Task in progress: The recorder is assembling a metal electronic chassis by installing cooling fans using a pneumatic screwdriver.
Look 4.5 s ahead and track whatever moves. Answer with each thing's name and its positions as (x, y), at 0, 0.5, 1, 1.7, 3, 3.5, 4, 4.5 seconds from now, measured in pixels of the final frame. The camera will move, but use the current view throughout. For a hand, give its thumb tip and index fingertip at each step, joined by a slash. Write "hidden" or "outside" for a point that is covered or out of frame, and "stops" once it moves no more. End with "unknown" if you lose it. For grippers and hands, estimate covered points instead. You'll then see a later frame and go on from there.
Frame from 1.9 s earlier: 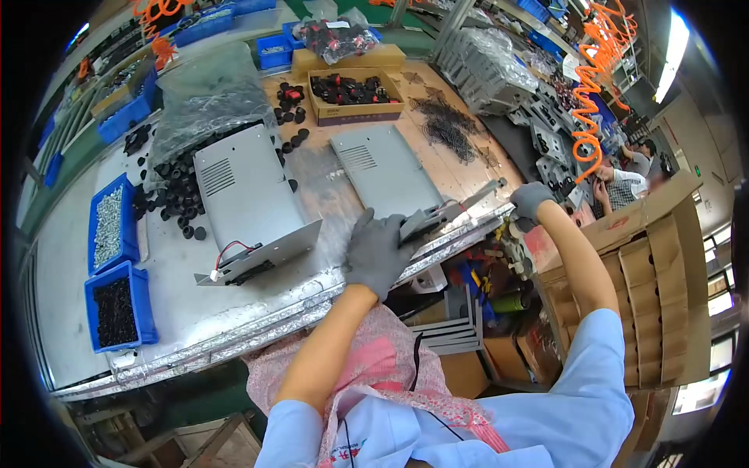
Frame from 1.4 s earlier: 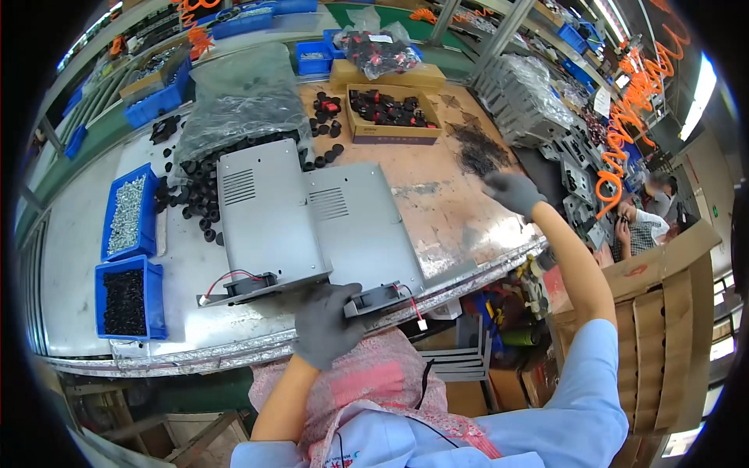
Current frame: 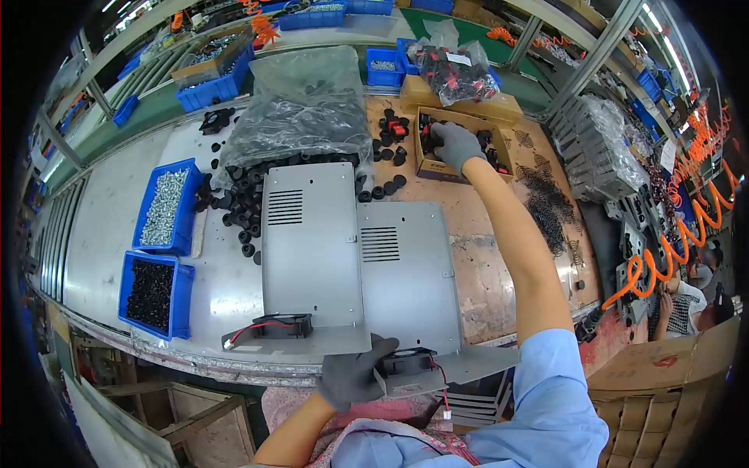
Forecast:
red and black rocker switch socket: hidden hidden hidden (572, 311) (483, 374) hidden hidden hidden
red and black rocker switch socket: hidden hidden hidden (561, 341) hidden (405, 413) (294, 374) (261, 335)
left hand: (389, 373)/(392, 344) (389, 373)/(391, 343) (395, 374)/(393, 341) (403, 370)/(393, 337) (448, 371)/(431, 327) (384, 406)/(402, 374) (283, 381)/(273, 354) (268, 354)/(265, 299)
right hand: (439, 151)/(436, 135) (432, 165)/(419, 143) (433, 164)/(423, 141) (585, 317)/(564, 294) (450, 363)/(480, 343) (385, 436)/(401, 402) (306, 381)/(288, 368) (285, 357)/(266, 336)

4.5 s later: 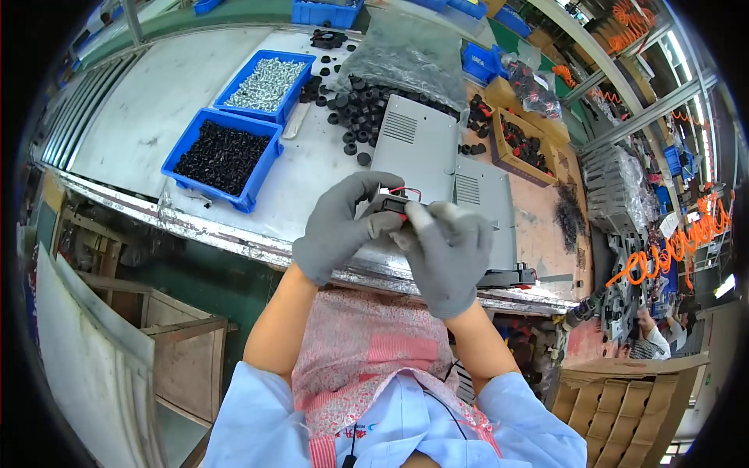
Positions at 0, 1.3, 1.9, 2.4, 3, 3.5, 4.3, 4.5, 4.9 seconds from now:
left hand: (402, 222)/(394, 181) (438, 231)/(437, 208) (427, 236)/(422, 225) stops
right hand: (407, 233)/(419, 200) (549, 275)/(549, 275) (547, 282)/(548, 273) (549, 281)/(546, 275) stops

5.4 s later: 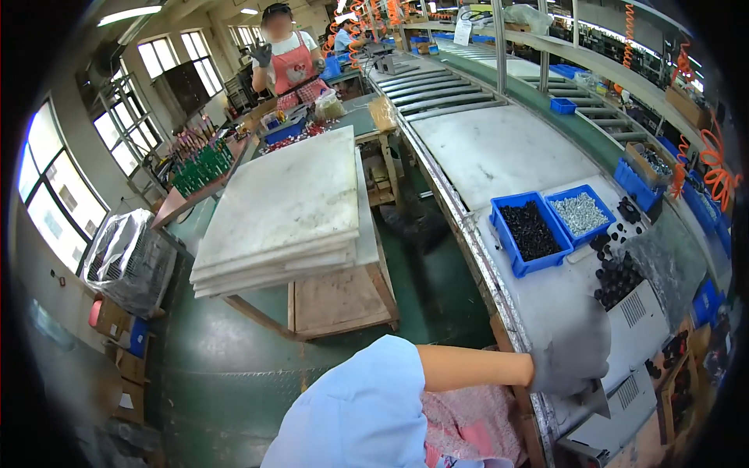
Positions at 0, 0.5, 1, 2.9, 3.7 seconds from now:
grey metal chassis with fan: (614, 421) (614, 421) (614, 421) (586, 184) (531, 125)
grey metal chassis with fan: (626, 339) (626, 339) (626, 350) (469, 139) (469, 139)
left hand: (587, 386)/(590, 373) (586, 385)/(592, 373) (595, 351)/(605, 345) (373, 180)/(372, 174) (375, 176)/(373, 175)
right hand: outside outside outside (669, 255)/(669, 233) (549, 122)/(549, 110)

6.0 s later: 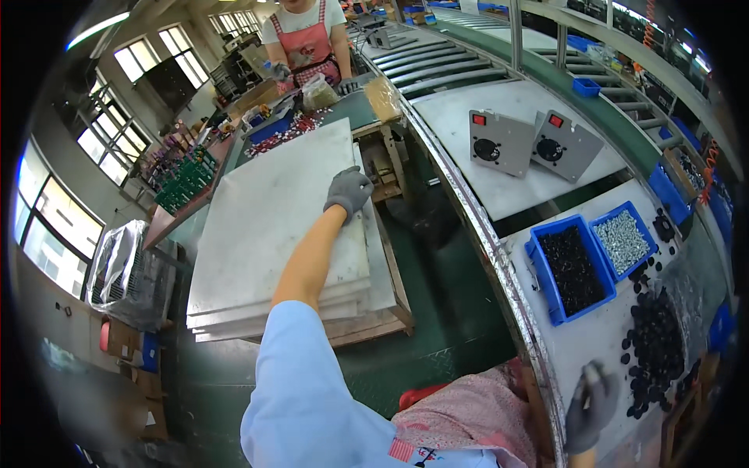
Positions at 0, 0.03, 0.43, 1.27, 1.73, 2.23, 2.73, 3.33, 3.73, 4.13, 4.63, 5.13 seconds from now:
grey metal chassis with fan: (501, 144) (501, 144) (501, 144) (501, 144) (501, 144) (501, 144) (501, 144) (508, 145) (519, 141) (410, 68) stops
white plastic board: (515, 146) (515, 146) (515, 146) (515, 146) (515, 146) (515, 146) (515, 146) (515, 146) (515, 146) (515, 146) (519, 142) (455, 75)
left hand: (372, 186)/(370, 186) (372, 186)/(369, 185) (463, 202)/(460, 186) (499, 219)/(484, 192) (496, 216)/(483, 190) (498, 214)/(482, 191) (495, 157)/(486, 136) (484, 125)/(479, 118) (487, 117)/(485, 112) (491, 169)/(487, 148) (485, 197)/(481, 178) (460, 179)/(453, 168)
right hand: (594, 379)/(599, 364) (582, 389)/(587, 376) (552, 405)/(554, 396) (551, 398)/(554, 390) (545, 402)/(552, 393) (544, 403)/(551, 394) (550, 393)/(550, 389) (542, 401)/(552, 392) stops

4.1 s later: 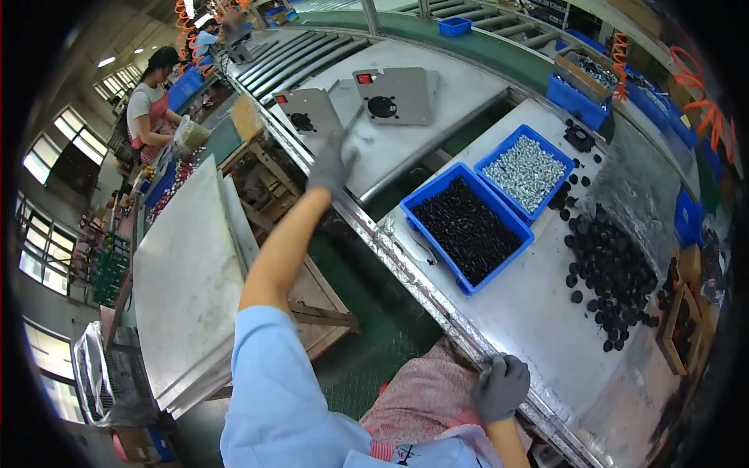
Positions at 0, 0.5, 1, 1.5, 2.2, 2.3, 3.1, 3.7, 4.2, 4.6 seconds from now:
white plastic board: (386, 117) (377, 110) (287, 58) stops
white plastic board: (187, 275) (187, 275) (187, 275) (187, 275) (187, 275) (187, 275) (184, 281) (185, 275) (185, 278) (218, 296)
left hand: (350, 152)/(339, 131) (355, 182)/(347, 164) (326, 174)/(318, 165) (386, 321)/(384, 313) (248, 315)/(271, 288) (248, 313)/(265, 285) (244, 279)/(264, 260) (240, 262)/(259, 246) (245, 271)/(268, 262) (328, 352)/(355, 354)
right hand: (490, 373)/(497, 359) (498, 373)/(501, 362) (492, 370)/(499, 357) (497, 363)/(499, 352) (500, 361)/(502, 351) (499, 362)/(502, 351) (498, 364)/(500, 354) (498, 365)/(500, 355) (492, 365)/(495, 355) (442, 364)/(443, 352)

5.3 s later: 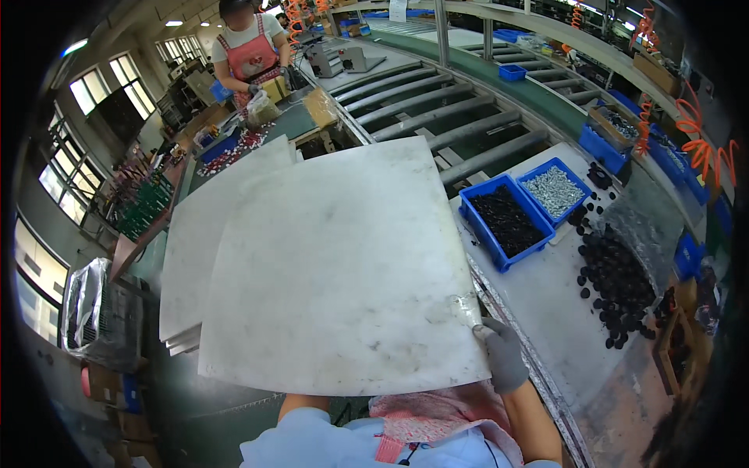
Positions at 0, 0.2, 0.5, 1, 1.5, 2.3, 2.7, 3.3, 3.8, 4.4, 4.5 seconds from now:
white plastic board: (345, 269) (355, 273) (364, 231) (416, 145) (422, 132) (439, 113) (443, 116) hidden hidden (523, 161) (523, 161)
left hand: (355, 285)/(374, 289) (352, 259)/(374, 261) (363, 204)/(391, 203) (342, 186)/(373, 180) (411, 196)/(375, 183) (409, 161)/(391, 144) (402, 159)/(394, 148) (420, 177)/(418, 169) (560, 304)/(572, 294) (562, 352)/(578, 336) (566, 351)/(578, 337)
right hand: (477, 329)/(469, 324) (508, 328)/(498, 321) (517, 287)/(497, 285) (462, 316)/(449, 308) (511, 320)/(506, 311) (506, 328)/(504, 317) (501, 322)/(501, 314) (514, 352)/(518, 346) outside (510, 462)/(506, 458) (528, 451)/(523, 447)

